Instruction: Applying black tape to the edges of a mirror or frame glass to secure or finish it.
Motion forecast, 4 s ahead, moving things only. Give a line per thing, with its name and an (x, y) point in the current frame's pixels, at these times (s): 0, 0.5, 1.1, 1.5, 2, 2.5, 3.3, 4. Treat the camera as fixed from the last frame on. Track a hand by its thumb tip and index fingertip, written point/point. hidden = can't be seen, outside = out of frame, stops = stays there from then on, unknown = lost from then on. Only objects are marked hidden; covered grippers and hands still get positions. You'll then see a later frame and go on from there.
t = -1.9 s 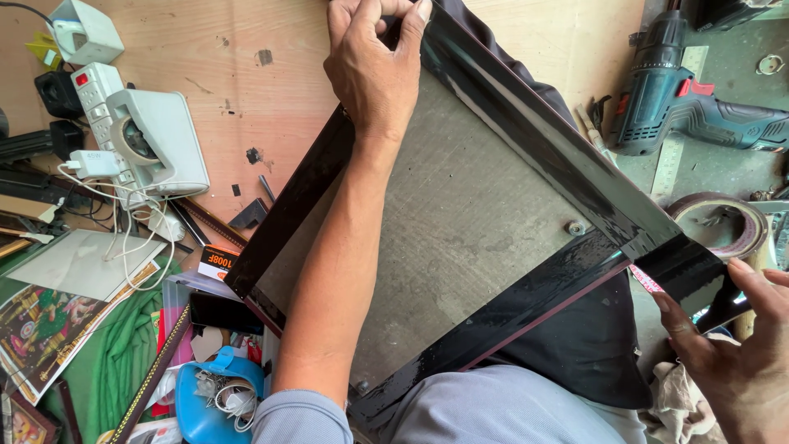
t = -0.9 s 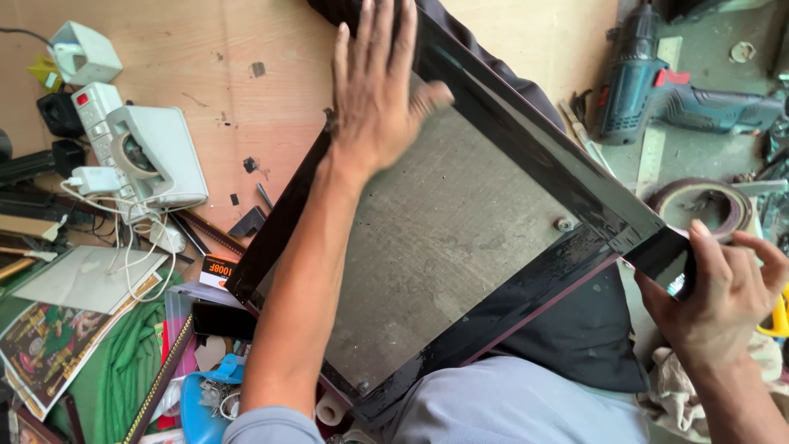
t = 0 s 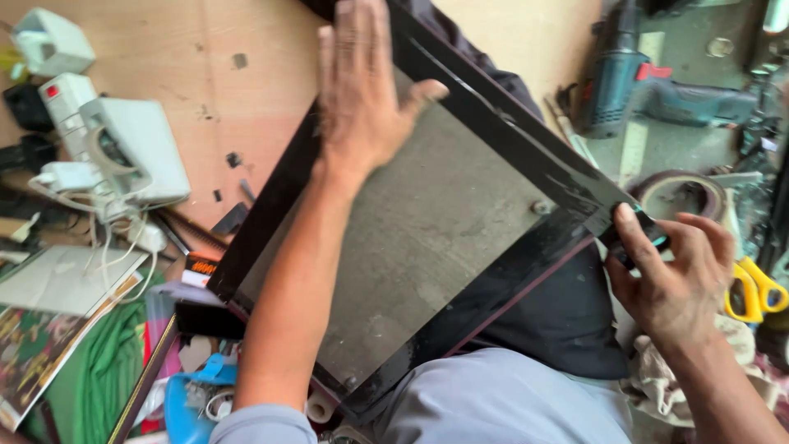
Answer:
black-edged picture frame with grey backing: (413, 203) (406, 188) (405, 194) (401, 198) (413, 215) (411, 214) (403, 202) (385, 219)
roll of black tape: (639, 239) (637, 240) (641, 239) (628, 241) (632, 243) (643, 243) (677, 247) (669, 292)
left hand: (445, 111)/(389, 17) (588, 267)/(582, 152) (619, 283)/(650, 184) (573, 326)/(593, 234) (485, 152)/(417, 47) (489, 172)/(463, 79) (624, 327)/(621, 277) (615, 250)/(655, 219)
right hand: (617, 254)/(619, 212) (611, 253)/(620, 208) (612, 235)/(654, 193) (604, 244)/(623, 211) (608, 243)/(622, 211) (622, 246)/(633, 209) (658, 263)/(738, 195) (666, 180)/(669, 166)

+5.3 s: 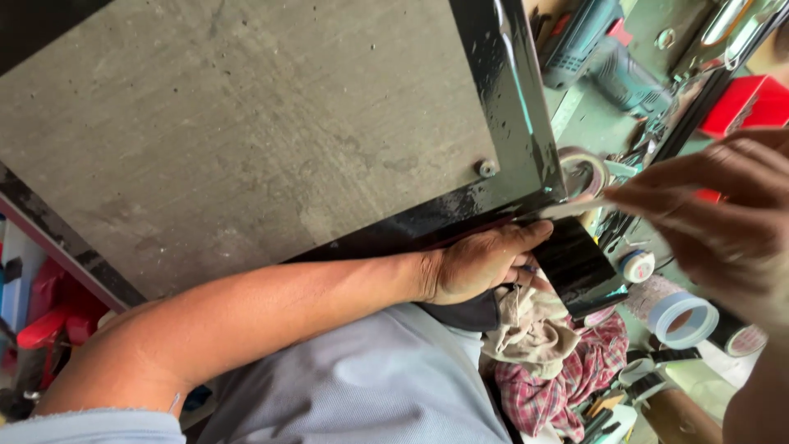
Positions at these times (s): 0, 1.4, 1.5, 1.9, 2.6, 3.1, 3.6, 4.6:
black-edged picture frame with grey backing: (253, 117) (260, 117) (267, 103) (283, 97) (283, 97) (283, 97) (308, 85) (316, 96)
roll of black tape: (579, 269) (463, 284) (467, 278) (483, 266) (487, 279) (304, 246) (281, 231) outside
slim silver utility knife: (582, 206) (554, 197) (558, 192) hidden hidden (749, 185) stops
left hand: (545, 225)/(573, 221) (425, 265)/(480, 238) (424, 264)/(480, 238) (437, 249)/(492, 221) (439, 247)/(488, 218) (293, 200)/(347, 224) (229, 238)/(257, 186) outside
right hand: (628, 198)/(605, 189) (504, 214)/(541, 185) (518, 214)/(548, 187) (613, 132)/(618, 129) (647, 137)/(654, 137) (788, 211)/outside outside (546, 154)/(552, 147)

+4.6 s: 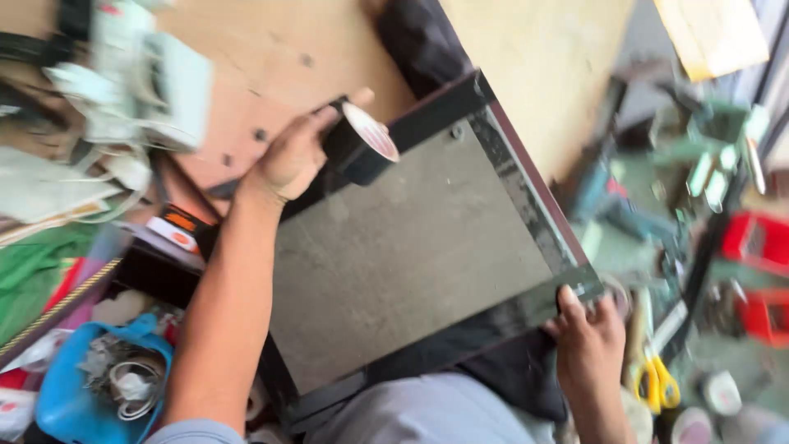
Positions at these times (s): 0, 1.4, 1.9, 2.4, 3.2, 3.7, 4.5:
black-edged picture frame with grey backing: (401, 253) (452, 263) (438, 272) (439, 270) (437, 269) (423, 269) (433, 261)
roll of black tape: (360, 143) (615, 378) (606, 421) (604, 414) (611, 420) (605, 414) (602, 367)
left hand: (324, 106)/(359, 93) (474, 128)/(469, 132) (479, 123)/(468, 122) (480, 123)/(468, 124) (485, 122)/(462, 99) (480, 122)/(450, 136) (495, 136)/(492, 118)
right hand: (573, 292)/(579, 286) (570, 404)/(611, 369) (565, 433)/(604, 390) (570, 426)/(613, 391) (572, 429)/(616, 386) (569, 420)/(617, 381) (568, 368)/(619, 327)

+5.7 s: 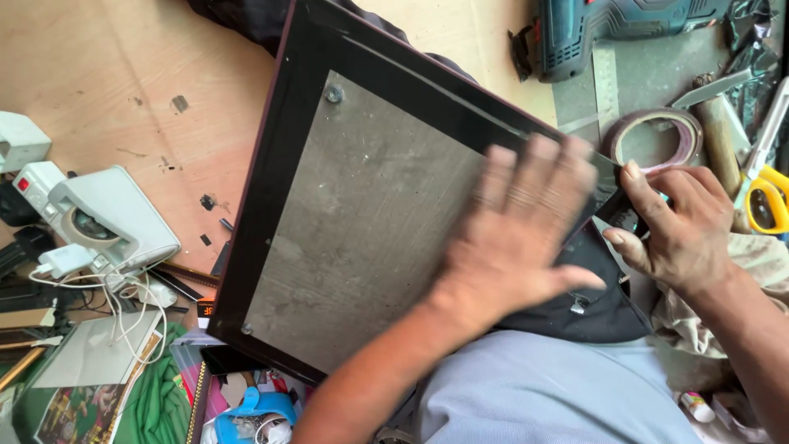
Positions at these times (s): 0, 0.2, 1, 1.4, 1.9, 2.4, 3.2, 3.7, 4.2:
black-edged picture frame with grey backing: (382, 222) (372, 220) (393, 220) (384, 209) (383, 219) (357, 233) (342, 243) (355, 233) (343, 229)
roll of black tape: (626, 212) (627, 208) (626, 196) (612, 181) (669, 203) (684, 208) (729, 206) (713, 237) (763, 198)
slim silver utility knife: (764, 138) (764, 138) (764, 138) (764, 138) (764, 138) (764, 138) (646, 198) (734, 138) outside
left hand: (600, 285)/(571, 160) (613, 301)/(611, 190) (463, 119)/(389, 45) (593, 276)/(606, 189) (593, 216)/(637, 208) (624, 228)/(653, 175) (625, 230)/(667, 215) (682, 284)/(710, 214) (464, 330)/(447, 288)
right hand: (601, 229)/(624, 163) (595, 225)/(618, 161) (595, 210)/(629, 155) (599, 209)/(636, 147) (701, 217)/(688, 176) (778, 158)/(742, 127) (663, 208)/(614, 203) (771, 183)/(750, 128) (598, 210)/(567, 161)

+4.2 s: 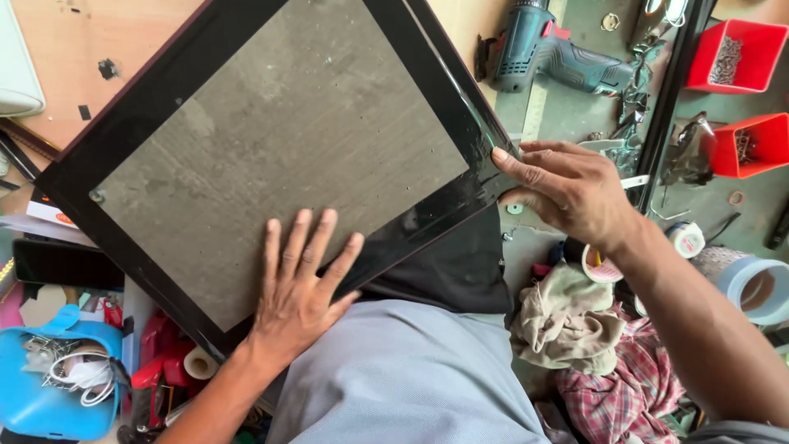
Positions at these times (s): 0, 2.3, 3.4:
black-edged picture frame with grey backing: (277, 154) (214, 135) hidden
right hand: (504, 208)/(496, 152) outside outside

